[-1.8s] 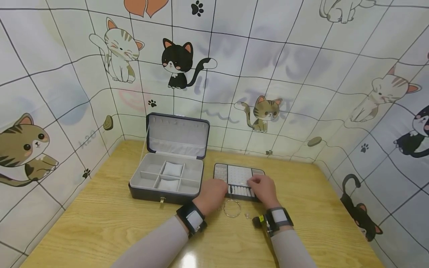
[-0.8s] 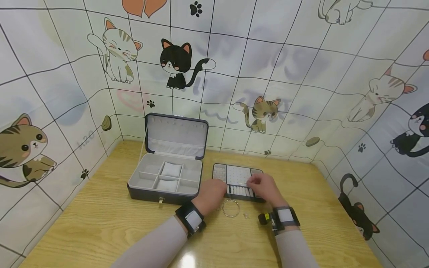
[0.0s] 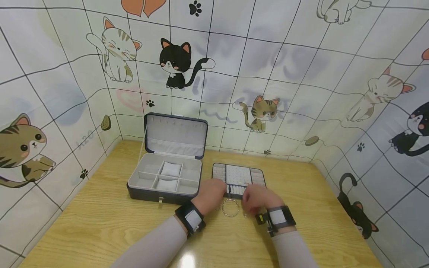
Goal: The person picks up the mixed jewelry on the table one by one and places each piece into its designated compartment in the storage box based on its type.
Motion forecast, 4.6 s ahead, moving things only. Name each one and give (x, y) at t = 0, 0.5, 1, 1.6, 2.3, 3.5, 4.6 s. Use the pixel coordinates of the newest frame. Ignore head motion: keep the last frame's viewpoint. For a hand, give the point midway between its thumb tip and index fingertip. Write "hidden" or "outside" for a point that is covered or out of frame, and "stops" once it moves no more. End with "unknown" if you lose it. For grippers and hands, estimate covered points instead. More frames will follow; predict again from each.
small stud earring: (245, 215) (244, 214) (243, 213) (244, 203) (245, 188) (251, 179) (245, 178)
right hand: (252, 210) (250, 216) (252, 214) (249, 206) (247, 187) (254, 176) (250, 177)

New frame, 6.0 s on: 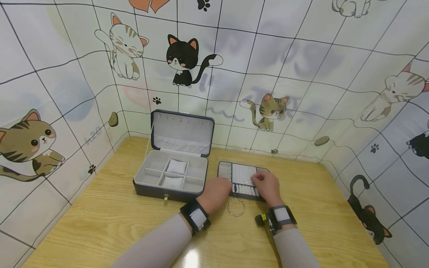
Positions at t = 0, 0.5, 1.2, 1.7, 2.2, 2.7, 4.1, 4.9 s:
right hand: (256, 178) (257, 179) (256, 179) (255, 179) (252, 181) (250, 200) stops

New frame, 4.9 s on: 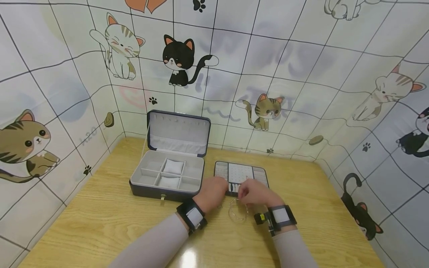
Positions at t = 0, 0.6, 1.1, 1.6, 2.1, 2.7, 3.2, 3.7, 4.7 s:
thin silver bangle: (238, 212) (244, 198) (241, 193) (238, 188) (236, 186) (232, 186) (229, 181) (208, 168) (193, 166)
left hand: (227, 190) (227, 191) (226, 191) (234, 180) (237, 180) (232, 180) (229, 174) (211, 160) (194, 160)
right hand: (245, 202) (251, 193) (250, 190) (249, 185) (246, 183) (242, 183) (240, 178) (228, 184) (199, 199)

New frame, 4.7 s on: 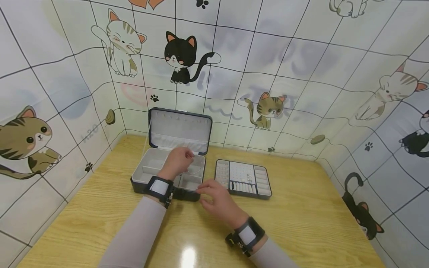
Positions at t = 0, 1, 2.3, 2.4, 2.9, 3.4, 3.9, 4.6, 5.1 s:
right hand: (200, 197) (201, 197) (224, 202) (224, 203) (226, 204) (225, 205) (224, 201) (224, 184) (226, 178)

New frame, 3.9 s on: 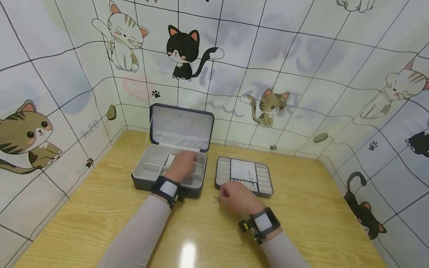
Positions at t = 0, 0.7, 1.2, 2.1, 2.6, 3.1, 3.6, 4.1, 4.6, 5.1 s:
fine chain necklace with pendant: (218, 199) (219, 195) (219, 193) (222, 190) (224, 189) (226, 192) (225, 191) (221, 189) stops
left hand: (197, 162) (198, 161) (200, 156) (222, 158) (230, 172) (234, 181) (235, 178) (231, 173) (230, 167) (229, 163)
right hand: (225, 199) (226, 182) (228, 176) (234, 171) (238, 169) (240, 168) (239, 168) (239, 169) (236, 170) (235, 171)

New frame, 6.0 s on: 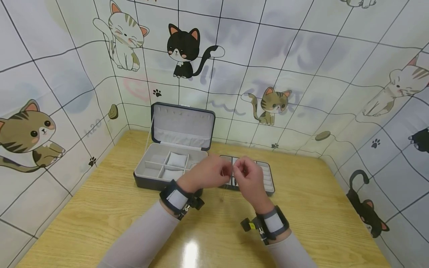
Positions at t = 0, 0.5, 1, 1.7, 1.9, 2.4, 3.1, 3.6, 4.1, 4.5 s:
fine chain necklace with pendant: (224, 188) (222, 190) (221, 190) (221, 190) (219, 191) (217, 190) (218, 188) (216, 179) (211, 176) (201, 167)
left hand: (232, 178) (232, 179) (230, 175) (229, 175) (229, 174) (229, 166) (226, 163) (223, 157) (215, 151) (210, 143)
right hand: (238, 168) (235, 169) (235, 170) (234, 170) (234, 169) (230, 171) (226, 176) (227, 182) (224, 159) (207, 147)

